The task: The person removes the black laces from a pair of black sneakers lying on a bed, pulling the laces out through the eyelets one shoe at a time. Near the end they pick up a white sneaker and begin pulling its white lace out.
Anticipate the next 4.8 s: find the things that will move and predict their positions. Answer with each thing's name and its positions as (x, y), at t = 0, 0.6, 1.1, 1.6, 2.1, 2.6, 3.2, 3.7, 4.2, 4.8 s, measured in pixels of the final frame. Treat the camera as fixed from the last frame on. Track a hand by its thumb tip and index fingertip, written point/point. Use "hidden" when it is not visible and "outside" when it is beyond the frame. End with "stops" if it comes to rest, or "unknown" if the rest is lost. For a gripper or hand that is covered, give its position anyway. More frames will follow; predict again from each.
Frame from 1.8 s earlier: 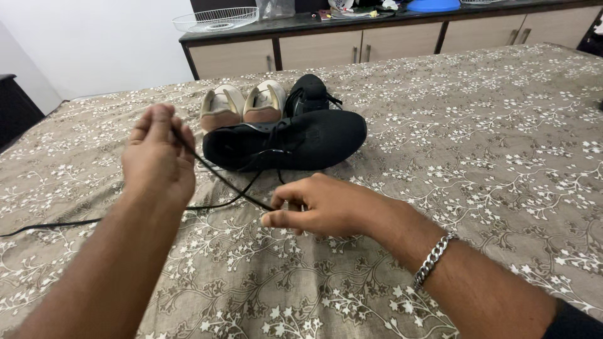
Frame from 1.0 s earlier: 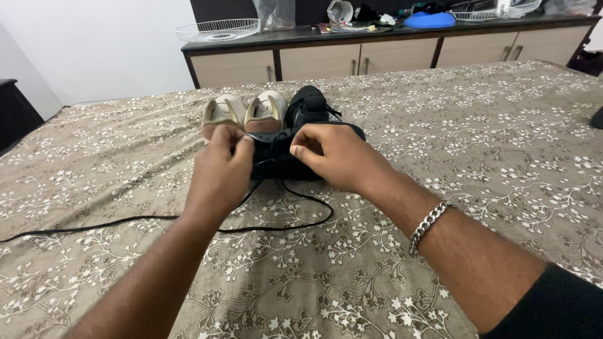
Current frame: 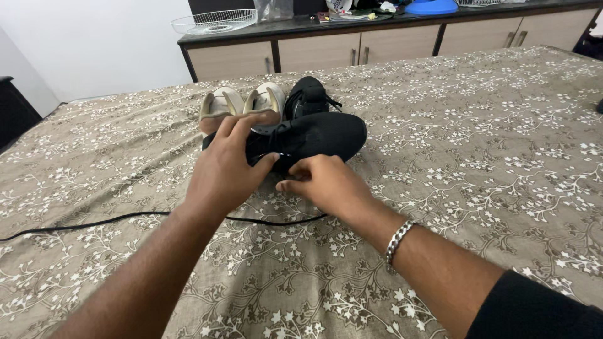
black sneaker: (287, 142) (288, 143) (285, 141) (285, 141) (285, 141) (285, 141) (276, 146) (275, 149) (274, 148) (285, 144)
left hand: (269, 156)/(256, 124) (273, 155)/(270, 128) (275, 173)/(252, 170) (266, 182)/(256, 182) (261, 178)/(238, 172) (265, 157)/(261, 150) (253, 146)/(246, 135) (261, 143)/(236, 132) (265, 140)/(236, 130) (267, 127)/(260, 123)
right hand: (278, 188)/(293, 181) (283, 196)/(292, 191) (288, 191)/(298, 184) (289, 198)/(295, 189) (285, 198)/(299, 174) (277, 150)/(271, 149) (268, 143)/(271, 124) (272, 140)/(270, 130) (271, 137)/(271, 125) (293, 187)/(300, 177)

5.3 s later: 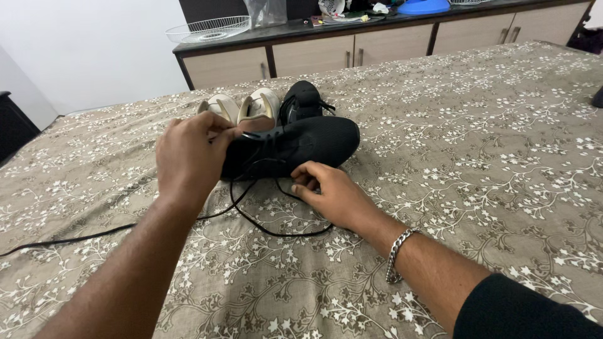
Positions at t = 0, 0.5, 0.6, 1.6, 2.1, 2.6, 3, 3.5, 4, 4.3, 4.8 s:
black shoelace: (253, 221) (256, 190) (256, 191) (269, 179) (265, 178) (273, 183) (252, 185) (252, 190) (251, 188) (229, 134) (233, 208)
left hand: (235, 132)/(228, 132) (189, 130)/(183, 134) (191, 128)/(180, 126) (208, 114)/(212, 118) (215, 128)/(210, 117) (236, 127)/(236, 132) (181, 131)/(181, 136) (256, 136)/(263, 122) (226, 116)/(228, 120) (174, 126)/(177, 134) (239, 133)/(235, 122)
right hand: (294, 190)/(297, 178) (295, 183)/(299, 177) (295, 182)/(298, 178) (298, 179)/(302, 172) (300, 178)/(304, 180) (301, 178)/(306, 176) (304, 179)/(308, 176) (304, 179)/(309, 177) (304, 180)/(309, 178) (303, 181)/(306, 179) (299, 193)/(283, 170)

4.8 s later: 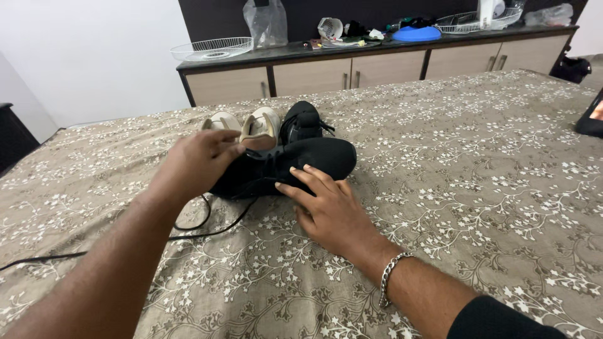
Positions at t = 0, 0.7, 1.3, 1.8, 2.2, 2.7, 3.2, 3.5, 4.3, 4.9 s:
black shoelace: (231, 224) (232, 219) (234, 221) (246, 223) (250, 227) (248, 244) (300, 201) (275, 202) (288, 240) (244, 239)
left hand: (240, 150)/(236, 139) (228, 142)/(228, 145) (258, 150)/(260, 142) (258, 148)/(248, 149) (254, 147)/(246, 148) (239, 154)/(258, 138) (271, 218)/(261, 222) (255, 215)/(251, 227) (275, 196)/(286, 189) (225, 155)/(222, 145)
right hand: (297, 210)/(281, 187) (295, 211)/(282, 181) (256, 197)/(267, 205) (261, 199)/(272, 205) (264, 205)/(274, 204) (267, 199)/(264, 214) (356, 178)/(339, 183) (475, 139)/(424, 139) (295, 199)/(299, 199) (252, 293)/(260, 265)

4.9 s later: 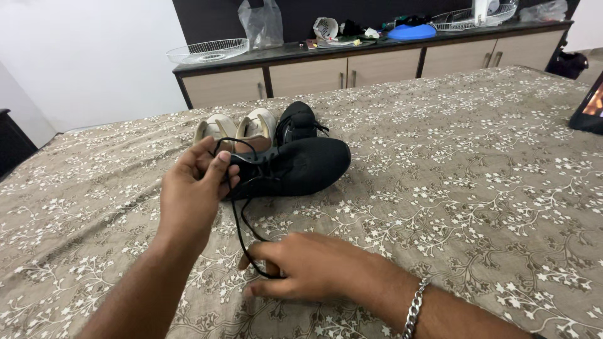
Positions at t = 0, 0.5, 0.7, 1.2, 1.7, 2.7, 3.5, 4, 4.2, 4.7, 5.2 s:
black shoelace: (241, 240) (232, 257) (228, 259) (235, 262) (233, 261) (231, 261) (234, 259) (230, 252) (229, 251) (239, 245) (236, 220)
black sneaker: (275, 169) (275, 169) (275, 169) (260, 177) (258, 179) (262, 178) (260, 178) (278, 169) stops
left hand: (221, 156)/(218, 147) (228, 151)/(225, 151) (231, 147)/(232, 147) (241, 166)/(234, 148) (246, 171)/(240, 161) (250, 166)/(234, 162) (249, 165)/(230, 156) (248, 162)/(248, 151) (245, 165)/(246, 153) (232, 141)/(227, 142) (193, 144)/(191, 152)
right hand: (250, 293)/(257, 266) (273, 239)/(281, 233) (275, 191)/(283, 187) (257, 166)/(261, 150) (256, 162)/(264, 157) (253, 161)/(259, 155) (256, 165)/(260, 156) (271, 214)/(282, 210) (267, 222)/(278, 218) (278, 209)/(286, 211) (282, 203)/(288, 208)

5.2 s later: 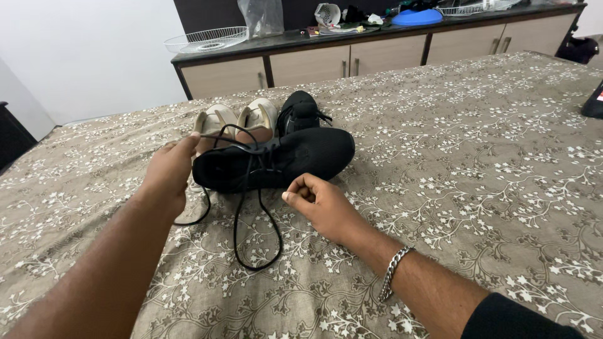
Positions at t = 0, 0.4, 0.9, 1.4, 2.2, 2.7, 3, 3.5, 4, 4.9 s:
black shoelace: (238, 212) (237, 210) (237, 211) (235, 211) (239, 198) (235, 208) (235, 209) (242, 190) (241, 195) (244, 177)
left hand: (193, 136)/(192, 144) (239, 143)/(238, 137) (242, 146)/(251, 141) (245, 151)/(242, 140) (190, 149)/(185, 150) (238, 146)/(247, 144) (244, 152)/(249, 144) (187, 141)/(186, 140) (201, 146)/(207, 137) (190, 153)/(190, 155)
right hand: (285, 195)/(290, 200) (284, 197)/(291, 201) (285, 198)/(292, 202) (286, 198)/(290, 200) (300, 201)/(298, 154) (300, 200)/(304, 150) (299, 199)/(304, 152) (300, 198)/(310, 148) (300, 197)/(311, 145) (305, 196)/(300, 151)

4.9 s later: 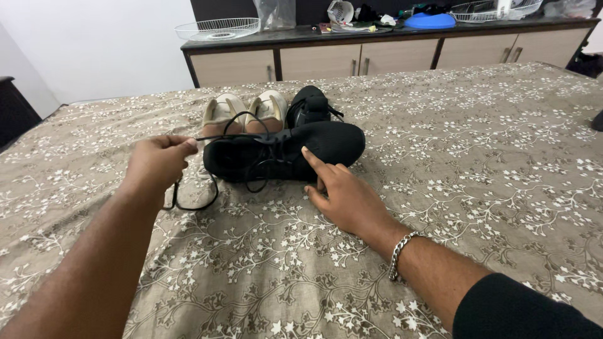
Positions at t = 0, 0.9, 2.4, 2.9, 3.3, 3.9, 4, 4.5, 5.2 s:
black shoelace: (247, 169) (252, 135) (240, 133) (235, 134) (191, 134) (191, 174) (191, 174) (250, 139) (246, 117)
left hand: (197, 140)/(196, 143) (240, 131)/(237, 129) (216, 125)/(213, 132) (209, 126)/(209, 134) (103, 121)/(104, 139) (89, 194)/(67, 193) (118, 170)/(108, 172) (242, 142)/(241, 133) (227, 122)/(235, 119)

